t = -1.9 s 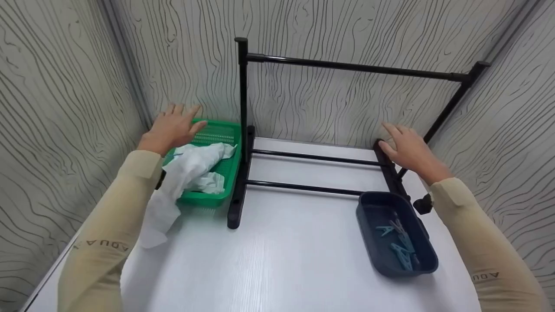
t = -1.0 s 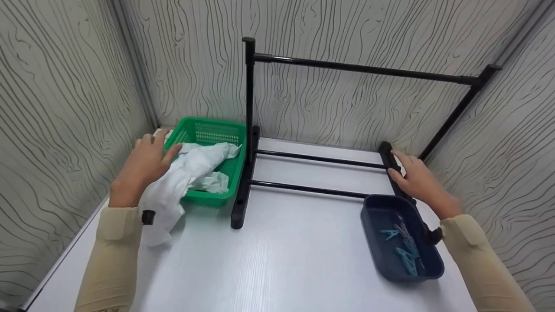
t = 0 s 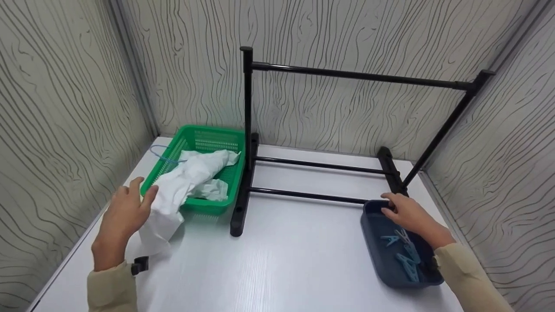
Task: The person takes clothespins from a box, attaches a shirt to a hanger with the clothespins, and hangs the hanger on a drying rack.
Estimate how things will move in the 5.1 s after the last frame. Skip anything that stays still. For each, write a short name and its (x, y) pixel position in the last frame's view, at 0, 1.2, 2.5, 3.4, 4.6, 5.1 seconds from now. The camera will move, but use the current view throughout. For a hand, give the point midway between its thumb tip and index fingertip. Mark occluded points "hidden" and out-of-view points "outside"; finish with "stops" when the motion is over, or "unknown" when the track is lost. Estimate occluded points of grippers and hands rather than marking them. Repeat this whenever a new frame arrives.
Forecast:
white T-shirt: (182, 185) (182, 185) (184, 184) (175, 183) (165, 182) (163, 179)
blue wire hanger: (170, 160) (170, 160) (172, 160) (178, 147) (181, 137) (182, 134)
light blue clothespin: (390, 240) hidden hidden hidden (401, 212) (399, 210)
left hand: (156, 190) (153, 210) (149, 216) (132, 195) (118, 187) (112, 186)
right hand: (388, 211) (386, 236) (388, 244) (391, 234) (403, 216) (402, 215)

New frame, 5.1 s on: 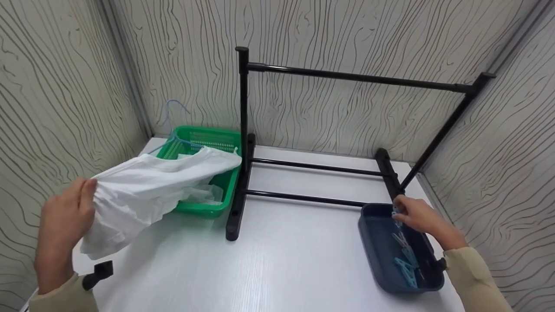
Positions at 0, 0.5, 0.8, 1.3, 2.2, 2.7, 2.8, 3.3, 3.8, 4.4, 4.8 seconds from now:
white T-shirt: (154, 185) (159, 185) (163, 184) (174, 183) (199, 180) (215, 178) (219, 178) (241, 181) (259, 184) (275, 190) (288, 186)
blue wire hanger: (175, 138) (187, 137) (190, 136) (201, 135) (220, 128) (238, 129) (241, 127) (262, 133) (278, 138) (292, 143) (303, 139)
light blue clothespin: (397, 214) (393, 205) (393, 200) (391, 192) (387, 188) (382, 185) (379, 182) (377, 177) stops
left hand: (101, 192) (108, 191) (111, 189) (116, 188) (131, 180) (145, 177) (150, 176) (171, 177) (187, 179) (202, 179) (212, 176)
right hand: (400, 218) (396, 210) (396, 204) (396, 198) (394, 194) (390, 191) (389, 189) (388, 184) stops

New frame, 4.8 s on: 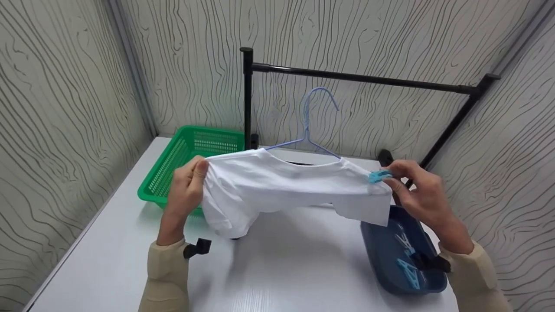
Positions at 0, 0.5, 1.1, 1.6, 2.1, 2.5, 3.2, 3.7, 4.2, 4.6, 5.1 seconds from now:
white T-shirt: (290, 185) (299, 189) (303, 192) (306, 196) (306, 194) (304, 194) (301, 197) (293, 198) (281, 196) (279, 196) (274, 197)
blue wire hanger: (306, 140) (314, 143) (317, 146) (320, 149) (319, 147) (317, 146) (314, 149) (306, 149) (291, 145) (288, 143) (282, 144)
light blue clothespin: (380, 176) (383, 176) (385, 176) (389, 175) (385, 177) (379, 178) (372, 179) (361, 177) (346, 170) (343, 168) (337, 169)
left hand: (216, 175) (225, 176) (228, 178) (231, 180) (229, 179) (226, 181) (229, 181) (222, 181) (209, 179) (206, 179) (199, 182)
right hand: (392, 183) (395, 181) (398, 182) (403, 181) (399, 183) (394, 183) (387, 184) (389, 191) (390, 202) (395, 218) (396, 241)

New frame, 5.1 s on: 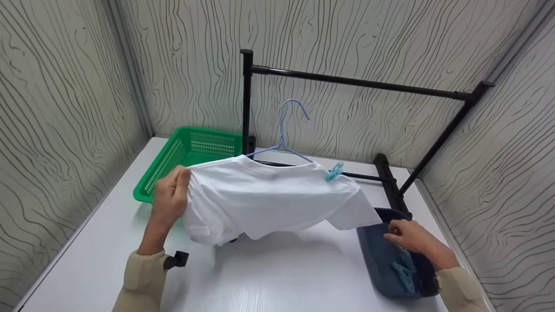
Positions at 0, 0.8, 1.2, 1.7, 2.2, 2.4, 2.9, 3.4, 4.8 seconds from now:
white T-shirt: (271, 199) (262, 199) (261, 199) (262, 200) (261, 200) (261, 199) (262, 200) (266, 201) (283, 202)
blue wire hanger: (281, 146) (271, 145) (270, 144) (270, 145) (271, 145) (271, 146) (273, 146) (276, 148) (299, 153)
light blue clothespin: (335, 172) (323, 169) (322, 167) (323, 168) (323, 169) (322, 170) (324, 170) (327, 173) (344, 181)
light blue clothespin: (401, 270) (401, 270) (398, 266) (396, 257) (400, 250) (401, 245) (401, 240) (405, 222) (385, 195)
left hand: (197, 183) (191, 184) (189, 185) (190, 184) (190, 184) (192, 185) (193, 185) (197, 185) (220, 184)
right hand: (392, 244) (400, 271) (400, 273) (403, 265) (407, 259) (407, 254) (410, 253) (409, 233) (392, 206)

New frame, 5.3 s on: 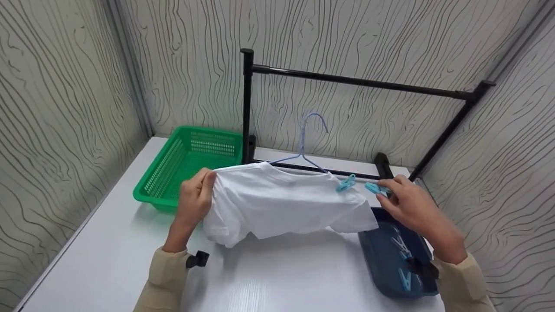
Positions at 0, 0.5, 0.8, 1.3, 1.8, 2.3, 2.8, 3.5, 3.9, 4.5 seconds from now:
blue wire hanger: (302, 155) (311, 157) (316, 159) (324, 163) (330, 163) (341, 150) (344, 152) (347, 158) stops
light blue clothespin: (346, 184) (351, 187) (355, 190) (356, 195) hidden hidden hidden hidden hidden hidden
light blue clothespin: (376, 189) (366, 180) (358, 177) (341, 177) (323, 175) (308, 174) (295, 174) (289, 179) stops
left hand: (223, 185) (233, 185) (238, 184) (245, 186) (251, 185) (257, 186) (258, 189) (261, 190) stops
right hand: (383, 198) (375, 192) (369, 187) (354, 188) (335, 186) (322, 185) (306, 184) (301, 188) (298, 186) (296, 184)

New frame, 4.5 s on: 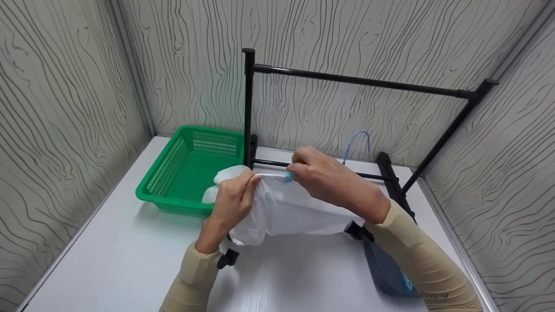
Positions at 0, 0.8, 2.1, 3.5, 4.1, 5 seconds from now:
white T-shirt: (287, 206) (289, 202) (292, 195) (283, 208) (294, 219) (302, 217)
blue wire hanger: (345, 157) (338, 148) (330, 143) (325, 148) (333, 150) (346, 146)
light blue clothespin: hidden hidden (356, 157) (321, 144) (324, 143) (329, 137)
light blue clothespin: (289, 177) (286, 165) (298, 162) (324, 192) (338, 194) (361, 191)
left hand: (265, 190) (260, 185) (282, 195) (325, 243) (284, 219) (225, 191)
right hand: (297, 183) (311, 178) (319, 164) (327, 174) (338, 176) (355, 171)

